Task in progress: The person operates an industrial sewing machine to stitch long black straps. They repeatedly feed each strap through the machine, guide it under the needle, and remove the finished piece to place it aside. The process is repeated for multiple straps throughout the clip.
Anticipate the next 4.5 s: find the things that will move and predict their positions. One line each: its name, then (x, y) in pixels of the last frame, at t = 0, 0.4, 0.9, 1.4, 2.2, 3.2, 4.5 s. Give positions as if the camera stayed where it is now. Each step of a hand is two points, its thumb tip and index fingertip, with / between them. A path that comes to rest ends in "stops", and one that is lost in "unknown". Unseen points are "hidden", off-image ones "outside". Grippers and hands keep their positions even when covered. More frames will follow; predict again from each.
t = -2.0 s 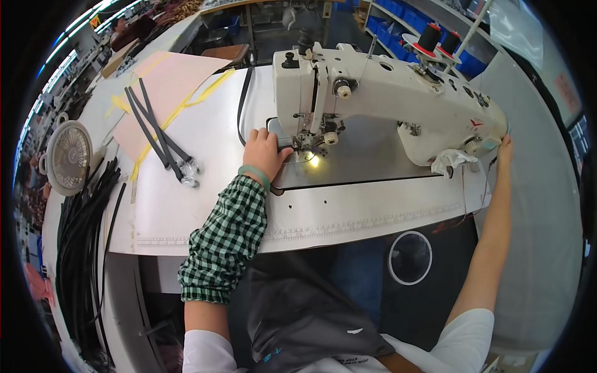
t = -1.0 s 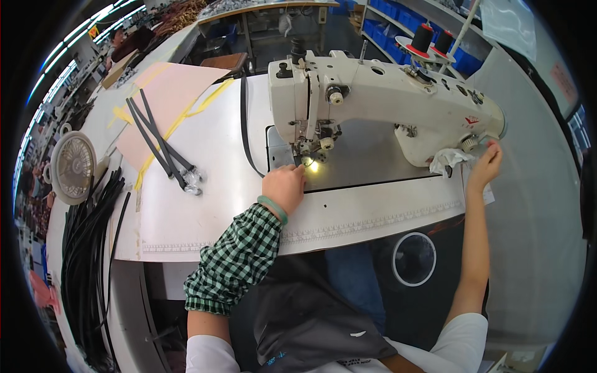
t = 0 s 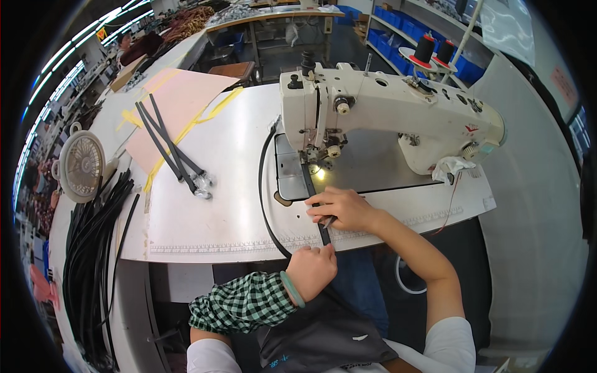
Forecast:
black strap with wrapped clasp: (283, 250) (329, 269) (329, 257) (324, 244) (317, 202) (308, 170) (308, 181)
thread snips on red cord: (328, 222) (331, 227) (333, 235) stops
left hand: (328, 256)/(326, 254) (328, 304)/(331, 296) (319, 284)/(308, 282) (305, 201)/(309, 187) (311, 197)/(311, 177) stops
right hand: (321, 220)/(313, 213) (323, 224)/(318, 218) (324, 232)/(323, 226) (325, 231)/(321, 224) stops

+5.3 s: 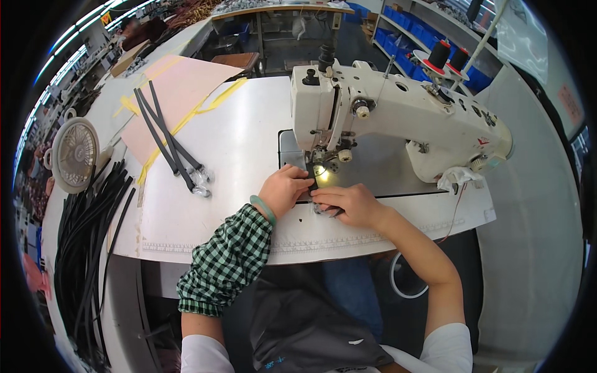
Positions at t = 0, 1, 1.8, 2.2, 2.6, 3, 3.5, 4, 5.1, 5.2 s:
black strap with wrapped clasp: (312, 179) (303, 166) (305, 164) (308, 164) (310, 163) (309, 164) (309, 164) (307, 163) (302, 163) (299, 158)
left hand: (303, 190)/(310, 180) (308, 182)/(305, 176) (310, 179)/(309, 173) (308, 178)/(308, 173) (311, 178)/(309, 174) (308, 178)/(308, 172) (309, 175)/(309, 171) (307, 177)/(305, 175) (302, 179)/(304, 172) (296, 174)/(301, 169)
right hand: (329, 210)/(317, 200) (508, 134)/(508, 138) (514, 142)/(510, 147) (514, 145)/(511, 147) (513, 152)/(508, 153) (515, 145)/(512, 146) (513, 150)/(509, 151) (510, 150)/(503, 153) (505, 153)/(499, 151) (512, 146)/(510, 147)

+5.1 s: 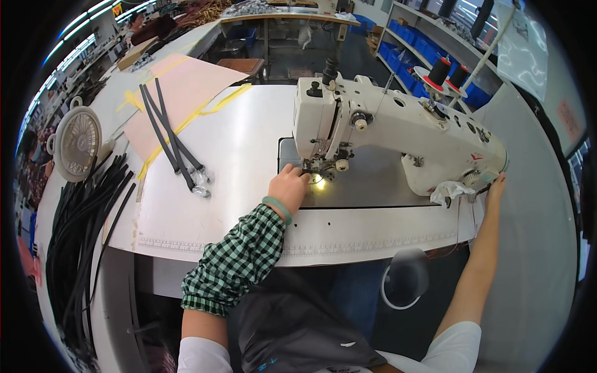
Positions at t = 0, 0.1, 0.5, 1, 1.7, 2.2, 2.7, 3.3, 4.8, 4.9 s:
black strap with wrapped clasp: (305, 170) (302, 164) (299, 138) (290, 149) (290, 149) (290, 149) (290, 149) hidden hidden hidden
black strap with wrapped clasp: (171, 135) (171, 135) (171, 135) (162, 134) (287, 276) (302, 272) (301, 244) (306, 238) (309, 246) (310, 245)
sewing machine handwheel: (504, 163) (507, 162) (518, 165) (509, 165) (509, 165) (509, 165) (511, 168) (505, 159) (510, 161) (512, 162)
left hand: (303, 185)/(305, 179) (297, 180)/(303, 176) (299, 154)/(301, 151) (206, 187)/(212, 182) (271, 218)/(277, 214) (281, 205)/(286, 177) (299, 195)/(307, 180) (298, 190)/(308, 177) stops
right hand: (503, 170)/(497, 168) (510, 163)/(508, 164) (521, 169)/(516, 169) (509, 189)/(507, 186) (298, 301)/(290, 306) (300, 303)/(296, 306) (510, 182)/(510, 177) (506, 140)/(505, 145) (512, 165)/(508, 167) (513, 163)/(509, 164)

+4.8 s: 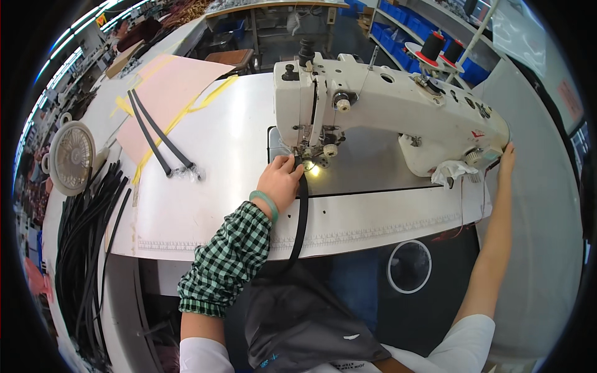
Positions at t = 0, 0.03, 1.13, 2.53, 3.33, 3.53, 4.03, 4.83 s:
black strap with wrapped clasp: (299, 238) (300, 237) (298, 236) (294, 237) (292, 240) (290, 239) (306, 240) (310, 245)
left hand: (290, 180)/(300, 165) (289, 180)/(300, 165) (290, 183)/(298, 167) (287, 177)/(298, 164) (287, 178)/(297, 167) (287, 177)/(298, 166) (294, 181)/(302, 170) (292, 193)/(296, 186)
right hand: (509, 140)/(505, 141) (510, 138)/(505, 139) (507, 123)/(507, 128) (507, 122)/(506, 126) (505, 141)/(497, 140) (505, 120)/(505, 124) (503, 155)/(497, 155) (311, 236)/(304, 224)

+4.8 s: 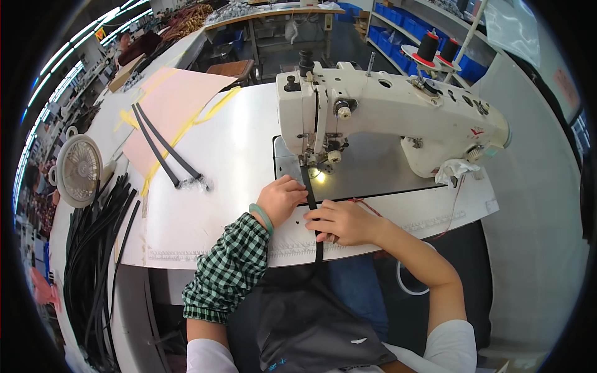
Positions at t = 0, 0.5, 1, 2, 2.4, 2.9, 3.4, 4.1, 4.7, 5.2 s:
black strap with wrapped clasp: hidden (281, 134) (288, 106) (264, 130) (264, 132) (257, 130) (155, 118) hidden hidden hidden
black strap with wrapped clasp: (319, 250) (312, 235) (314, 231) (314, 231) (314, 231) (322, 248) (322, 247) (325, 254) stops
thread snips on red cord: (328, 238) (336, 231) (359, 200) (306, 163) (321, 196) (330, 236) (333, 232) (327, 235) (324, 238) (322, 238)
left hand: (300, 199)/(304, 192) (282, 147)/(277, 134) (290, 119)/(284, 107) (279, 188)/(274, 167) (279, 188)/(275, 167) (257, 170)/(262, 158) (75, 210)/(77, 195) (188, 221)/(194, 211) (298, 194)/(301, 183) (302, 202)/(304, 183)
right hand: (321, 241)/(313, 229) (323, 233)/(317, 216) (343, 199)/(337, 196) (312, 179)/(308, 170) (316, 196)/(318, 190) (319, 229)/(318, 224) (322, 225)/(319, 220) (318, 229)/(316, 224) (316, 235)/(316, 229) (315, 235)/(317, 229)

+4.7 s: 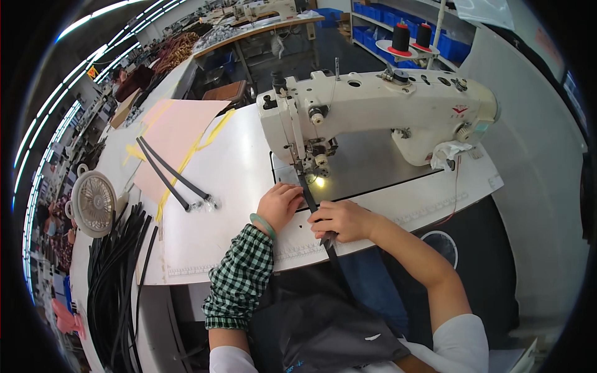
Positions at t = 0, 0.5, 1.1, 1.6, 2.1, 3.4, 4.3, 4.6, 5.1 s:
black strap with wrapped clasp: (331, 252) (329, 250) (326, 245) (316, 218) (309, 204) (301, 184) (292, 166) (297, 163) (252, 134)
thread snips on red cord: (328, 239) (327, 239) (325, 239) (327, 239) (330, 240) (329, 208) (385, 189) hidden hidden
left hand: (300, 200)/(301, 190) (304, 208)/(304, 189) (304, 208)/(303, 190) (305, 208)/(304, 189) (307, 208)/(306, 188) (303, 201)/(305, 192) (294, 168)/(298, 162) (296, 167)/(299, 163) (289, 173)/(285, 169)
right hand: (321, 236)/(320, 231) (320, 236)/(320, 231) (319, 235)/(319, 230) (323, 233)/(320, 230) (326, 231)/(323, 229) (330, 205)/(318, 200) (382, 174)/(376, 166) (500, 87)/(503, 89) (500, 107)/(498, 113)

